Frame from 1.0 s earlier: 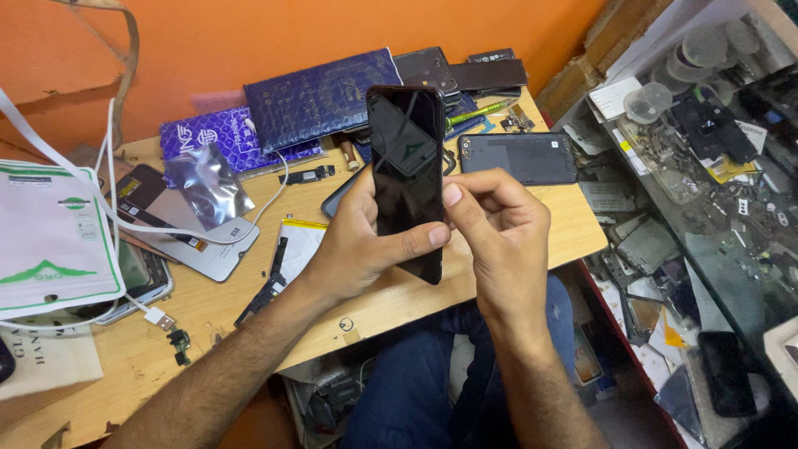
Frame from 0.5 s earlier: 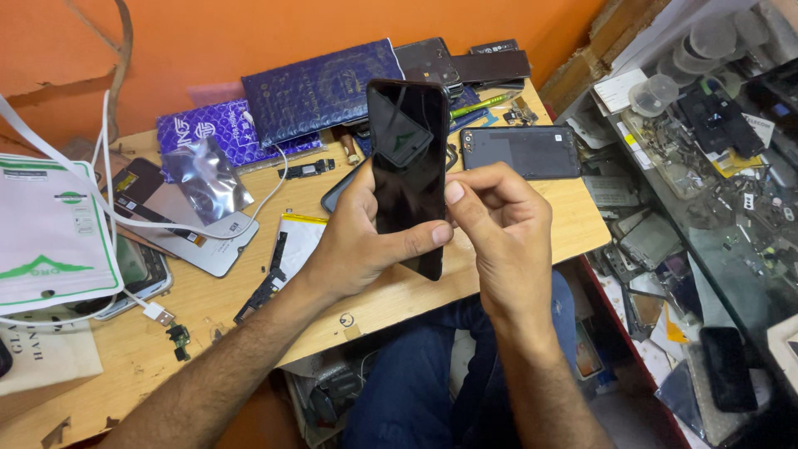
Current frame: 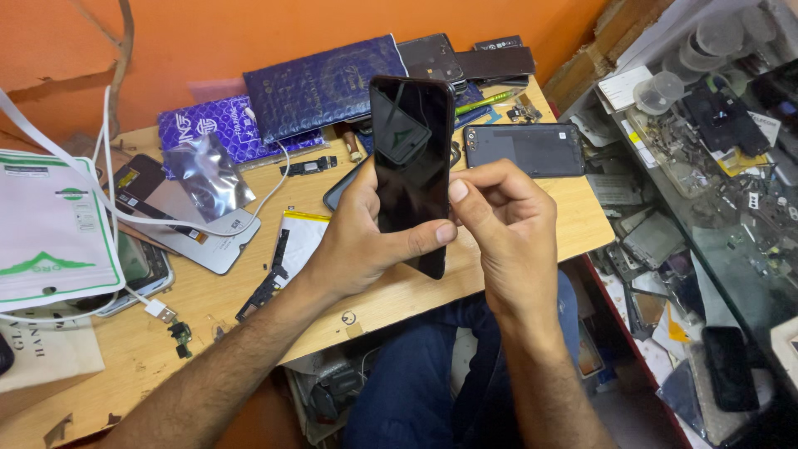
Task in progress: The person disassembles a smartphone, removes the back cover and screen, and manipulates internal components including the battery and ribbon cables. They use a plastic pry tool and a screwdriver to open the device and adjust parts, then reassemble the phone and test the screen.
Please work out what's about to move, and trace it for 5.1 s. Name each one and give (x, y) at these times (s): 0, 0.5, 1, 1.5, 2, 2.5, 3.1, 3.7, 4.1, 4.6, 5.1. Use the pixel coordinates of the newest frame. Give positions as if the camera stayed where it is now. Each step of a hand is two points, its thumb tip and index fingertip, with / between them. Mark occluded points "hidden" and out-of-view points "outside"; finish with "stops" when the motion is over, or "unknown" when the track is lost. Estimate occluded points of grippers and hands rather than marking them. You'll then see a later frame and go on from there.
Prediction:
black Infinix smartphone: (411, 171) (416, 172) (416, 176) (415, 175) (413, 177) (411, 179) (399, 167) (468, 159) (545, 112) (521, 120) (527, 125)
left hand: (448, 233)/(432, 161) (450, 235)/(435, 161) (450, 234)/(435, 160) (450, 233)/(436, 164) (446, 237)/(431, 164) (445, 238)/(432, 168) (434, 221)/(411, 153) (408, 216)/(409, 170) (405, 209)/(398, 190) unknown
right hand: (455, 187)/(454, 185) (457, 188)/(456, 187) (455, 187)/(454, 184) (456, 189)/(453, 186) (453, 190)/(450, 189) (452, 192)/(452, 190) (441, 217)/(427, 185) (469, 201)/(458, 160) (536, 150)/(535, 109) (547, 150)/(512, 114) (566, 145)/(510, 116)

